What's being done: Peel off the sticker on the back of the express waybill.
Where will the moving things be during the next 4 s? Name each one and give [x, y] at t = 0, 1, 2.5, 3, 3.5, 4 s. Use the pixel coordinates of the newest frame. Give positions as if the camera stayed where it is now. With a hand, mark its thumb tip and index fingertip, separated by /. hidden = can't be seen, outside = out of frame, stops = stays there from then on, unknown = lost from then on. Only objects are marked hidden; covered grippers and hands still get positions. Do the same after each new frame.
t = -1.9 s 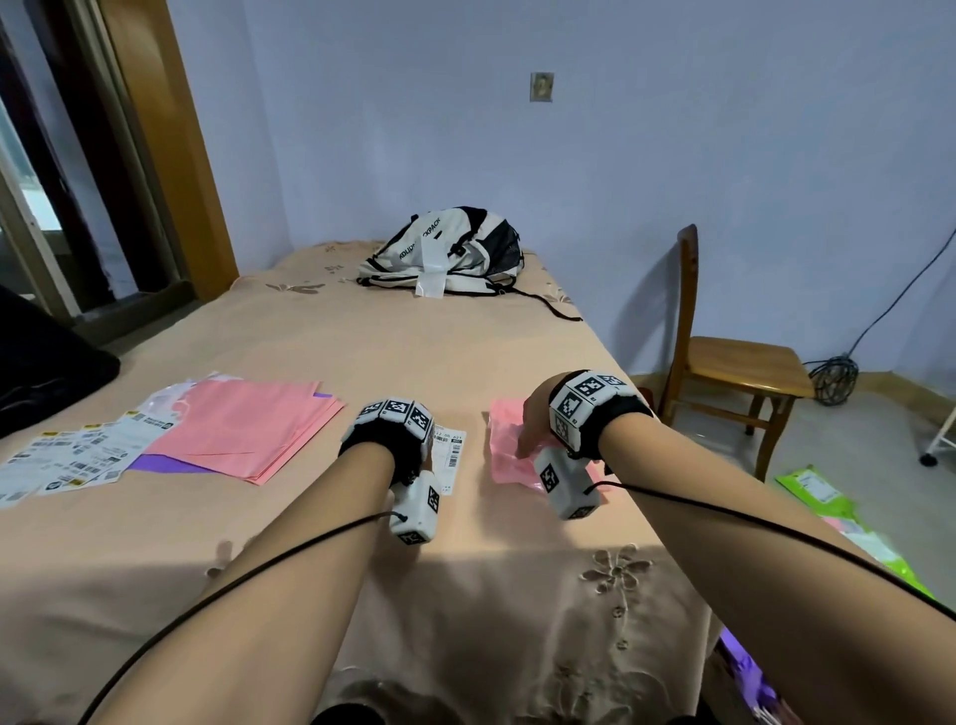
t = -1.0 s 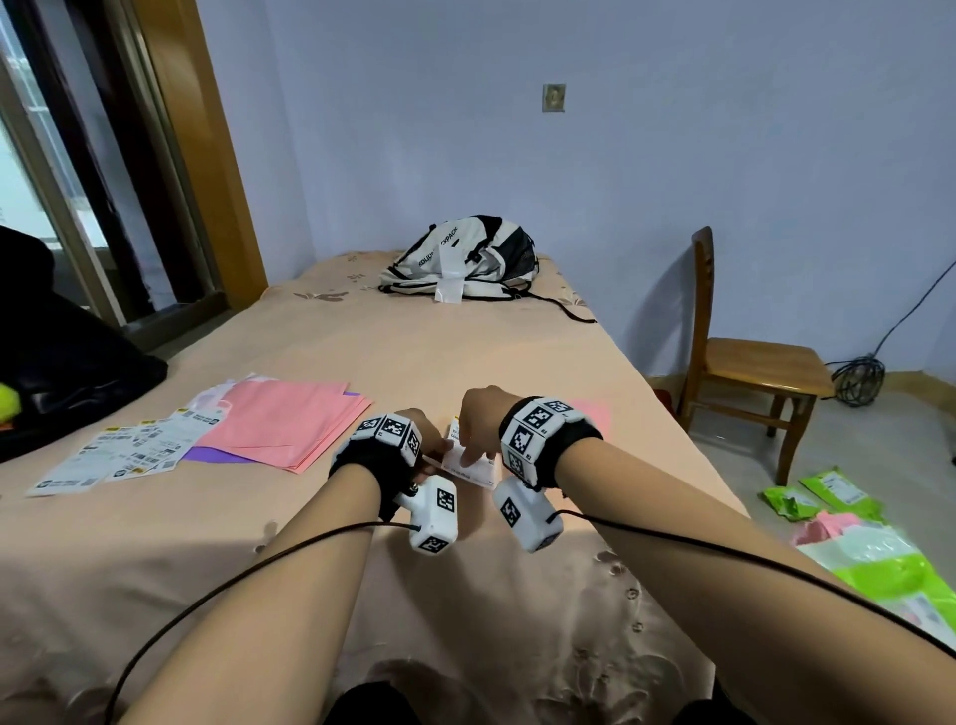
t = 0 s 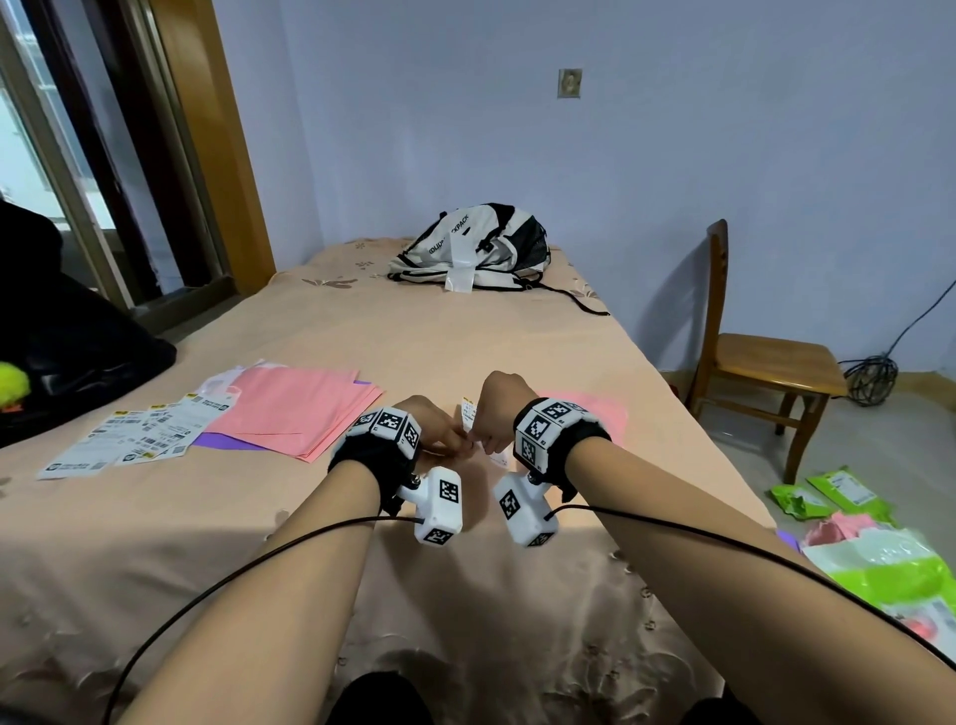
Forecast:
left hand: [465, 457]/[470, 446] [455, 457]/[464, 447] [455, 465]/[459, 465] [450, 451]/[452, 450] [448, 465]/[460, 463] [465, 467]/[468, 457]
right hand: [475, 442]/[482, 439] [467, 459]/[473, 445] [457, 455]/[474, 457] [448, 460]/[470, 442] [445, 461]/[478, 440] [470, 455]/[475, 456]

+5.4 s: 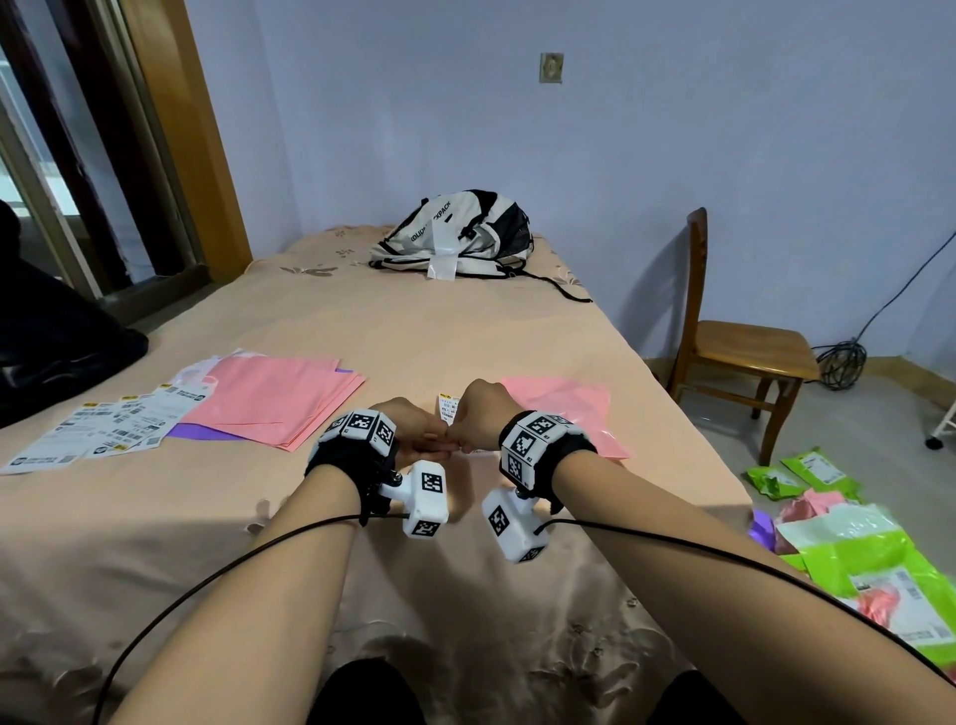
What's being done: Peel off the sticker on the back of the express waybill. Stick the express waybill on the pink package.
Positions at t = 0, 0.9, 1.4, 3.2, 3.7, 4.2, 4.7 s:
white printed express waybill: [448, 411] [454, 412] [465, 411] [537, 342] [497, 373] [477, 359] [536, 368]
left hand: [459, 439]/[456, 438] [444, 445]/[448, 429] [432, 440]/[433, 436] unknown
right hand: [452, 435]/[460, 436] [447, 444]/[458, 441] [484, 395]/[504, 393] [555, 309]/[560, 304] [507, 358]/[513, 354] [491, 392]/[500, 386] [569, 370]/[573, 377]

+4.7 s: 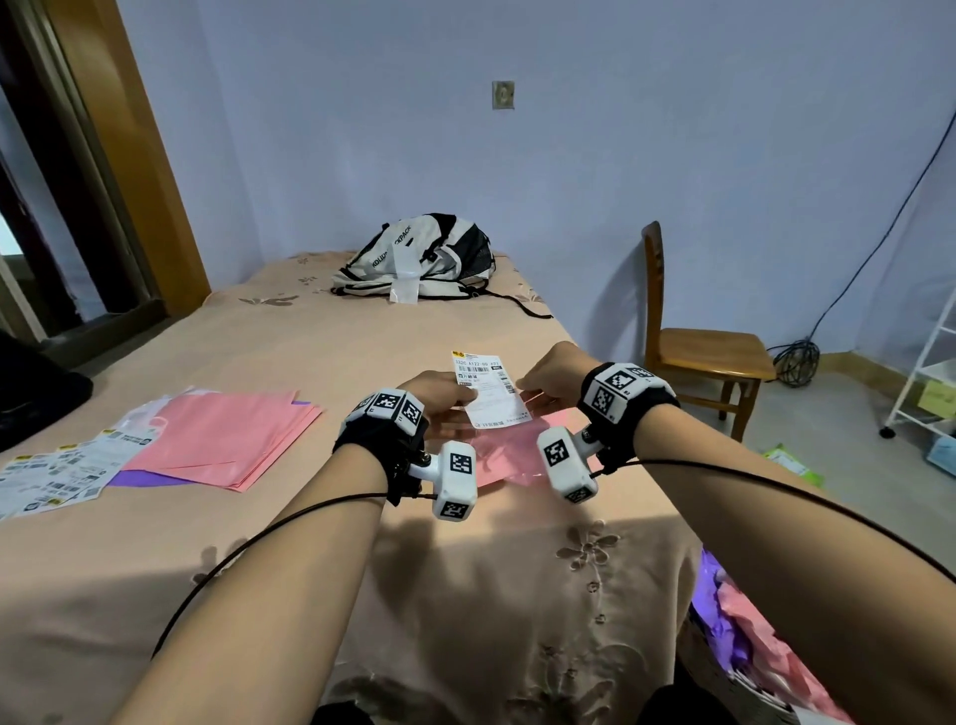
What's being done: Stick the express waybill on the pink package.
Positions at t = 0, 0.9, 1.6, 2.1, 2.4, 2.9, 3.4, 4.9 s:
pink package: [505, 448] [505, 448] [505, 448] [505, 448] [505, 448] [505, 448] [505, 448] [523, 442]
white printed express waybill: [488, 390] [520, 404] [518, 409] [517, 414] [515, 414] [519, 418] [518, 413] [522, 424]
left hand: [466, 399]/[479, 393] [494, 417]/[493, 416] [490, 425]/[488, 425] [491, 430]/[488, 430] [492, 430]/[485, 430] [501, 434]/[487, 432] [513, 423]/[516, 403] [509, 451]/[479, 458]
right hand: [521, 391]/[525, 396] [547, 406]/[547, 398] [542, 414]/[542, 405] [537, 420]/[539, 409] [536, 422]/[539, 413] [539, 414]/[543, 407] [524, 418]/[525, 406] [519, 442]/[564, 448]

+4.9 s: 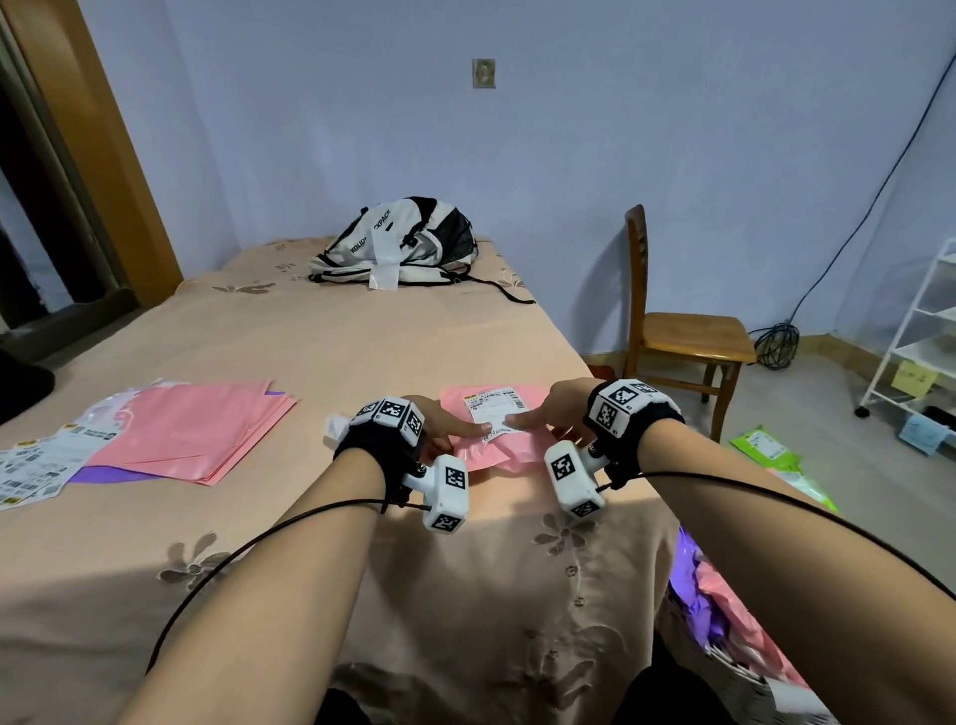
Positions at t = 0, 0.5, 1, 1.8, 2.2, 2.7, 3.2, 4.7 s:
left hand: [487, 438]/[456, 446] [465, 452]/[446, 448] [459, 445]/[446, 454] [495, 380]/[477, 428] [478, 391]/[456, 428] [496, 414]/[470, 397] [491, 412]/[451, 382] [476, 392]/[467, 419]
right hand: [495, 429]/[543, 434] [512, 448]/[547, 441] [545, 441]/[573, 447] [496, 407]/[501, 407] [494, 397]/[517, 412] [498, 423]/[506, 392] [497, 394]/[512, 376] [490, 394]/[511, 417]

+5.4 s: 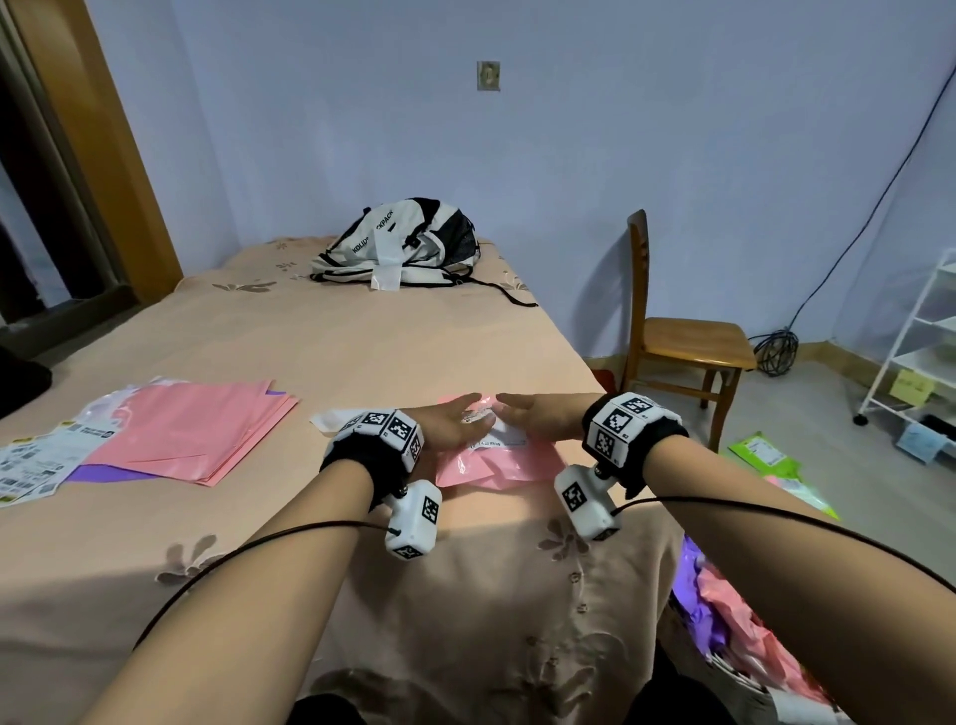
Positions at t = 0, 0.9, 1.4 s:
left hand: [501, 415]/[477, 402] [437, 453]/[432, 458] [448, 477]/[427, 492]
right hand: [490, 404]/[497, 406] [549, 427]/[570, 451] [551, 467]/[560, 465]

